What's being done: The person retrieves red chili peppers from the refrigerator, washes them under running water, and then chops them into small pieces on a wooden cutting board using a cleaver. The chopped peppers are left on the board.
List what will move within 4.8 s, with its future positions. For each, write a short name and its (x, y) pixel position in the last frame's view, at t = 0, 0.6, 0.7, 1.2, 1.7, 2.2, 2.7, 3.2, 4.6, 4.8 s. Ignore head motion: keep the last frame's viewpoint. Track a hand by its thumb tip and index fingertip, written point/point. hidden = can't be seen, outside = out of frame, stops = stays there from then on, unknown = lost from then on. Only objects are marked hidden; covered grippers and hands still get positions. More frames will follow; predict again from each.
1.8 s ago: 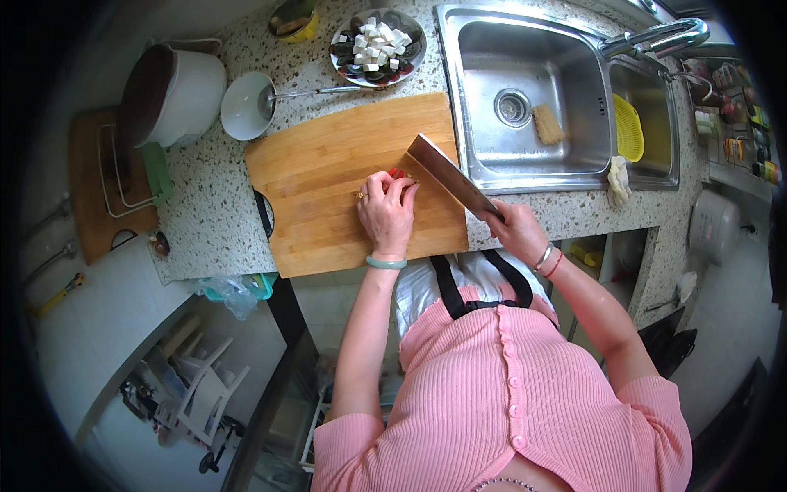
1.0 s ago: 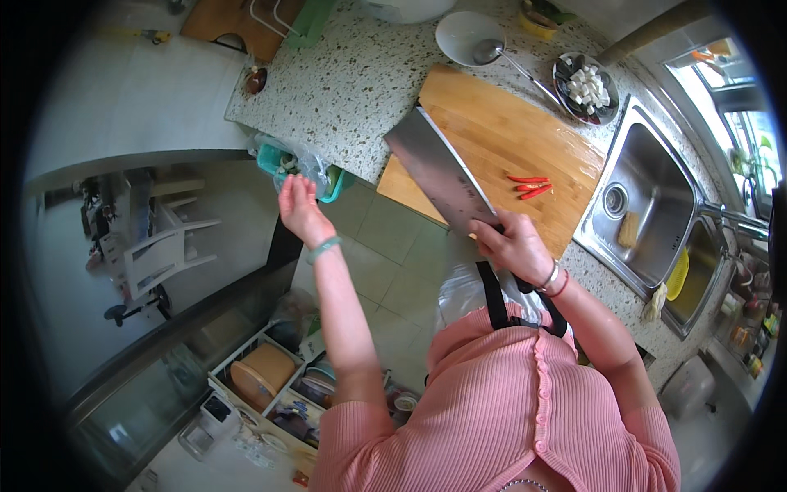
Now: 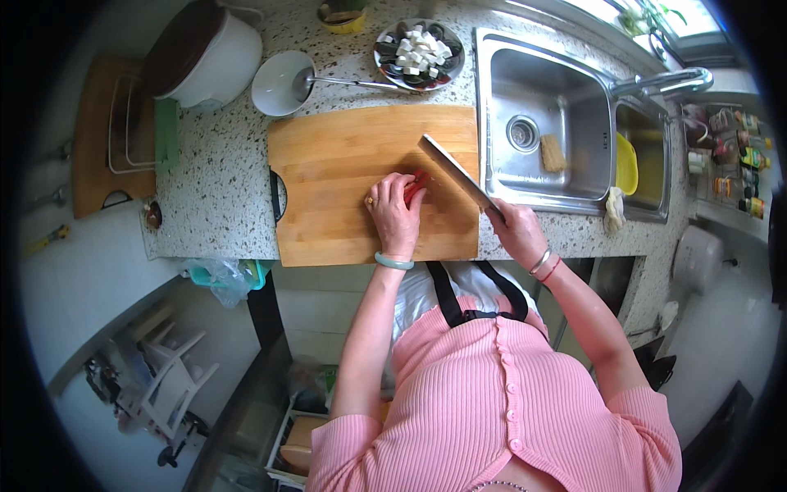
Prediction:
steel cleaver: (459, 178) (454, 188) (454, 187) (453, 182) (454, 183) (453, 186) (453, 186) (447, 189) (438, 192) (440, 187)
left hand: (420, 191)/(411, 178) (420, 182)/(416, 179) (420, 182)/(417, 178) (403, 198)/(397, 193) (406, 199)/(404, 194) (429, 188)/(417, 178) (425, 183)/(420, 180) (424, 183)/(418, 184) stops

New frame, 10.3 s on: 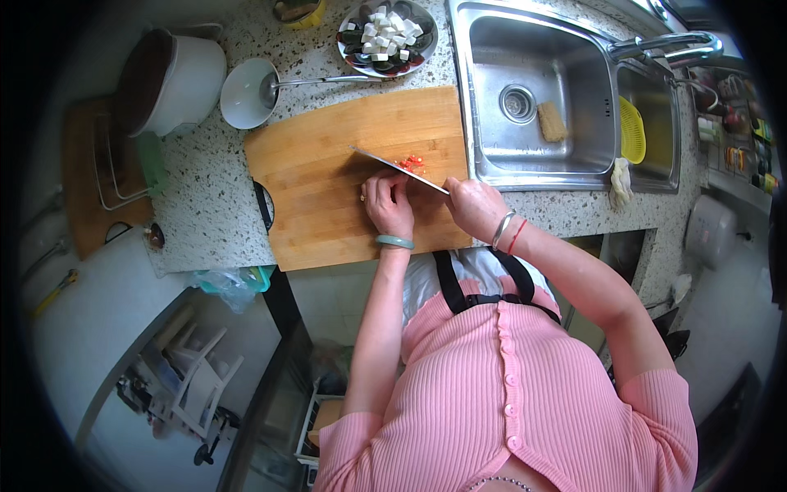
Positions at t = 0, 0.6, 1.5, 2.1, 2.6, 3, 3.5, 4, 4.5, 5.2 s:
right hand: (453, 196)/(457, 195) (448, 194)/(455, 197) (454, 203)/(470, 206) (452, 202)/(468, 207) (448, 193)/(461, 195) (457, 197)/(470, 199) (458, 204)/(474, 206) (447, 199)/(461, 200) (456, 198)/(473, 201) (443, 192)/(459, 196)

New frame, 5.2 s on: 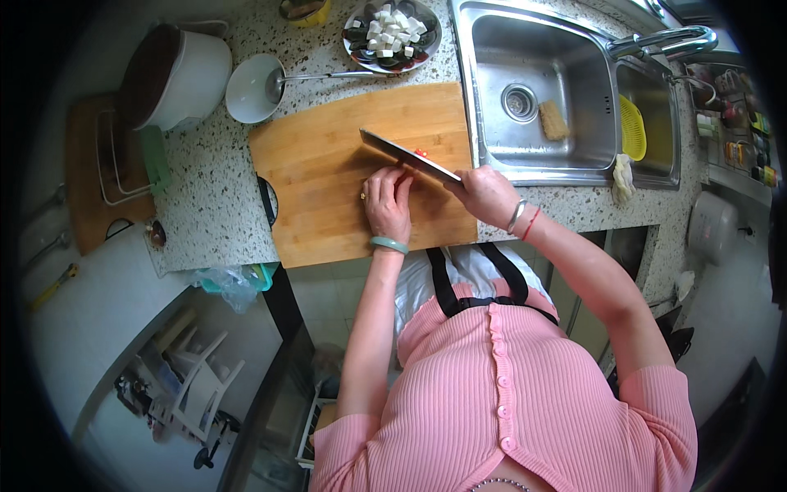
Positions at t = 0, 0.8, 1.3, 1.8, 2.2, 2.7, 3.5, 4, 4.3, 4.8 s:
right hand: (449, 187)/(465, 191) (465, 193)/(481, 196) (456, 190)/(466, 189) (455, 193)/(464, 190) (457, 192)/(473, 195) (455, 190)/(467, 192) (457, 194)/(469, 199) (451, 185)/(467, 189) (458, 197)/(474, 199) (450, 194)/(463, 196)

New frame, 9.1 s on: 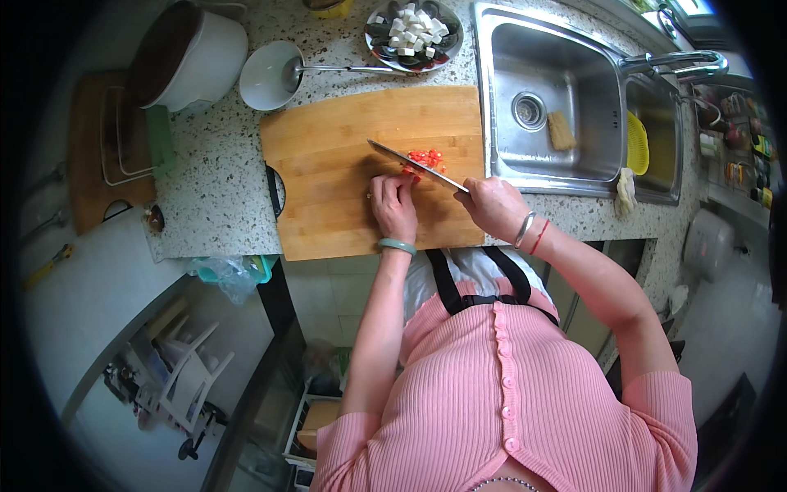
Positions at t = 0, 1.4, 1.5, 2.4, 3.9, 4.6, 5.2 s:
steel cleaver: (425, 169) (425, 176) (424, 175) (414, 178) (413, 174) (407, 165) (419, 167)
right hand: (458, 197)/(473, 200) (459, 202)/(474, 207) (458, 202)/(473, 206) (452, 201)/(463, 202) (445, 201)/(457, 202) (433, 197)/(447, 201) (453, 192)/(467, 196)

